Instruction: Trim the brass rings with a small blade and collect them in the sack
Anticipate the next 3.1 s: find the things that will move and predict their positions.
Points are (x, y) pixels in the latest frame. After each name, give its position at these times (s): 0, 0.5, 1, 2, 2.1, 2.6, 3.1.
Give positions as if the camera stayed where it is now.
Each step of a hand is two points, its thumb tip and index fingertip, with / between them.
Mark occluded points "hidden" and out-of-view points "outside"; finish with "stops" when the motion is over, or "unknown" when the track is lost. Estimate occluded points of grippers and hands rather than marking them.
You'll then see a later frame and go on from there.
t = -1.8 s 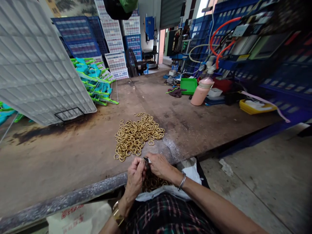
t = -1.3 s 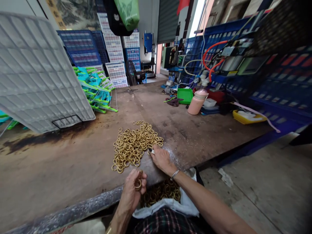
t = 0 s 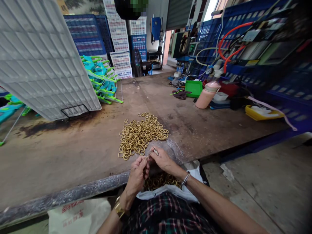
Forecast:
small trimming blade: (156, 151) (151, 159) (158, 142) (153, 154) (152, 156) (152, 154) (152, 157)
brass ring: hidden hidden (157, 139) (147, 154) stops
right hand: (151, 152)/(150, 157) (153, 160)/(150, 160) (160, 145)/(157, 141) (151, 156)/(148, 153) (149, 156)/(147, 156) (147, 155)/(148, 159) (151, 158)/(149, 160)

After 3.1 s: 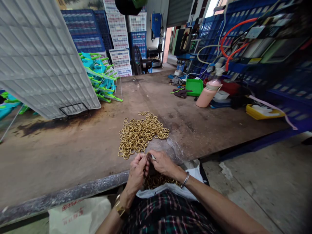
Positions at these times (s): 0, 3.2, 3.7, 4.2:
small trimming blade: (152, 157) (140, 111) (138, 114) (156, 137)
right hand: (151, 157)/(149, 159) (140, 113)/(139, 113) (140, 115)/(139, 114) (151, 143)/(148, 144)

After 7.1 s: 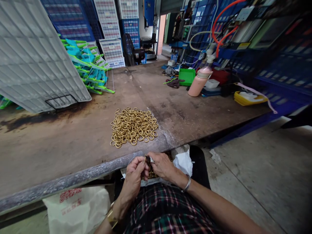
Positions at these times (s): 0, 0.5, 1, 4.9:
small trimming blade: (150, 160) (148, 163) (155, 146) hidden
handful of brass rings: (143, 172) (146, 167) (149, 163) hidden
left hand: (145, 161)/(147, 164) (145, 160)/(146, 165) (148, 164)/(150, 168) (148, 154)/(149, 157)
right hand: (151, 161)/(148, 162) (150, 162)/(147, 161) (158, 147)/(154, 144) (145, 151)/(145, 159)

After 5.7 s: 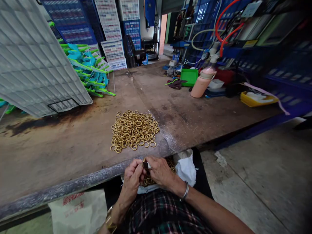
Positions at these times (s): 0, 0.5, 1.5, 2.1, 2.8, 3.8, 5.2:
small trimming blade: (147, 165) (147, 164) (154, 147) (153, 149) (149, 157) (143, 165) (147, 143)
brass ring: (153, 144) (153, 144) (153, 144) (148, 150) (142, 160) (139, 162) hidden
left hand: (144, 163)/(144, 169) (144, 162)/(144, 169) (139, 162)/(141, 170) (140, 158)/(141, 159) (142, 162)/(143, 166) (139, 162)/(141, 169) (136, 162)/(139, 165)
right hand: (151, 167)/(145, 166) (152, 166)/(145, 164) (156, 150)/(153, 146) (152, 150)/(149, 148) (143, 157)/(144, 163) (146, 165)/(143, 164) (148, 145)/(149, 141)

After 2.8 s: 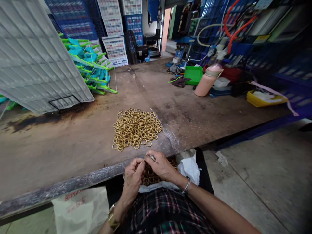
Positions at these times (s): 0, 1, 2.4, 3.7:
small trimming blade: (152, 157) (145, 164) (149, 142) (149, 157)
left hand: (145, 161)/(145, 165) (142, 162)/(143, 168) (139, 162)/(141, 165) (138, 165)/(142, 169)
right hand: (146, 157)/(147, 162) (148, 164)/(146, 163) (150, 144)/(151, 140) (143, 157)/(140, 163)

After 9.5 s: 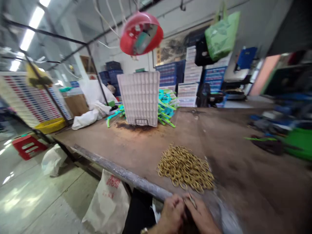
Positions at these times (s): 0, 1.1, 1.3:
small trimming blade: (193, 201) (175, 209) (175, 210)
left hand: (183, 198)/(183, 209) (173, 203)/(172, 211) (173, 203)/(171, 212)
right hand: (182, 195)/(180, 201) (179, 214)/(175, 208) (179, 213)/(175, 208)

